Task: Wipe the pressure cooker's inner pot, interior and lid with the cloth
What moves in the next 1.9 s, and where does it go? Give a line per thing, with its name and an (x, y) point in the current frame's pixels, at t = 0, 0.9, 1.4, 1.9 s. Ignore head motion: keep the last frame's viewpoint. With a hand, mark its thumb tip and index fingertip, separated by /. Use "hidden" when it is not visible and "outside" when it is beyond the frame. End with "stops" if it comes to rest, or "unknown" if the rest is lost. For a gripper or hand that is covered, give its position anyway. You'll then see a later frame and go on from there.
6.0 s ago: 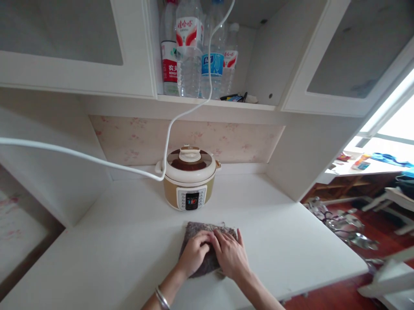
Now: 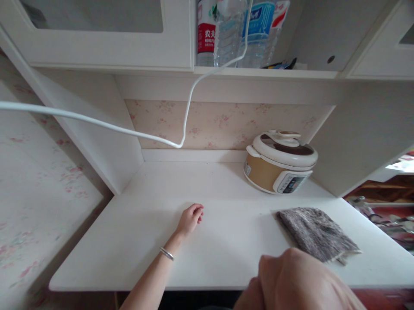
left hand: (202, 209)/(204, 209) (203, 208)/(205, 209) (208, 200)/(211, 201) (208, 202)/(211, 205)

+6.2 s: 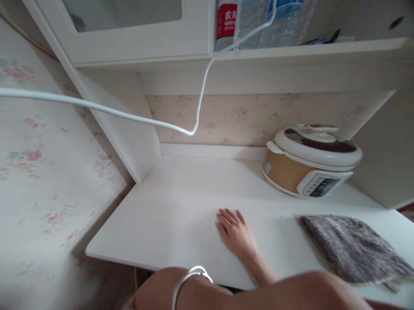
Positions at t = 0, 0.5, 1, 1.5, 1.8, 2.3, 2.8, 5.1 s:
gold and white pressure cooker: (312, 162) (312, 162) (312, 162) (312, 162) (312, 162) (312, 162) (312, 162) (294, 160)
right hand: (220, 224)/(216, 216) (220, 223)/(216, 215) (221, 224)/(216, 215) (221, 222)/(216, 214) (220, 221)/(216, 213) (223, 224)/(214, 213) (224, 224)/(215, 214) (297, 218)/(290, 226)

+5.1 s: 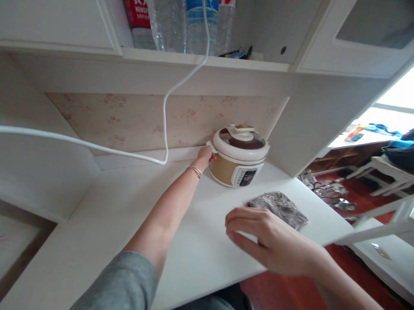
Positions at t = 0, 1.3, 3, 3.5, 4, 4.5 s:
gold and white pressure cooker: (238, 157) (116, 174) (110, 173) stops
folded gray patterned cloth: (278, 209) (204, 230) (74, 286) (73, 267) (81, 265) (81, 265)
left hand: (212, 149)/(214, 152) (46, 172)/(52, 173) (118, 234)/(123, 226) (112, 241)/(115, 233) (175, 224)/(167, 231) (178, 221)/(178, 230)
right hand: (235, 235)/(231, 243) (212, 256)/(202, 225) (102, 289)/(95, 281) (192, 228)/(200, 243) (192, 231)/(196, 243) (196, 225)/(197, 236)

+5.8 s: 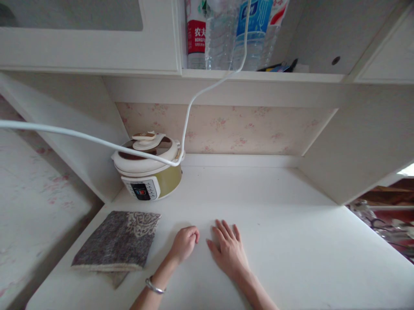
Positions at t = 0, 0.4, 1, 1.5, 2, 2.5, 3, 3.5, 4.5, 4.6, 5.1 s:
right hand: (211, 242)/(211, 229) (213, 240)/(211, 229) (213, 240)/(211, 229) (213, 240)/(211, 229) (212, 239)/(211, 229) (213, 240)/(211, 228) (213, 240)/(211, 228) (212, 240)/(211, 228) (189, 172)/(190, 172) (182, 158)/(183, 161) (178, 154)/(178, 157)

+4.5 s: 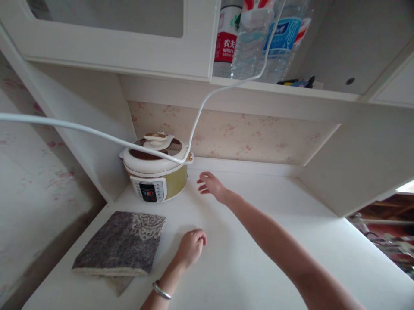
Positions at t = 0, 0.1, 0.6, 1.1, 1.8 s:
gold and white pressure cooker: (156, 169) (156, 169) (159, 169) (196, 176) (221, 178)
left hand: (199, 240)/(205, 246) (198, 239)/(204, 244) (197, 236)/(203, 242) (198, 229)/(199, 225) (198, 202)/(191, 191)
right hand: (200, 175)/(199, 175) (194, 161)/(193, 164) (188, 156)/(188, 159) (225, 163)/(226, 166) (233, 143)/(232, 139)

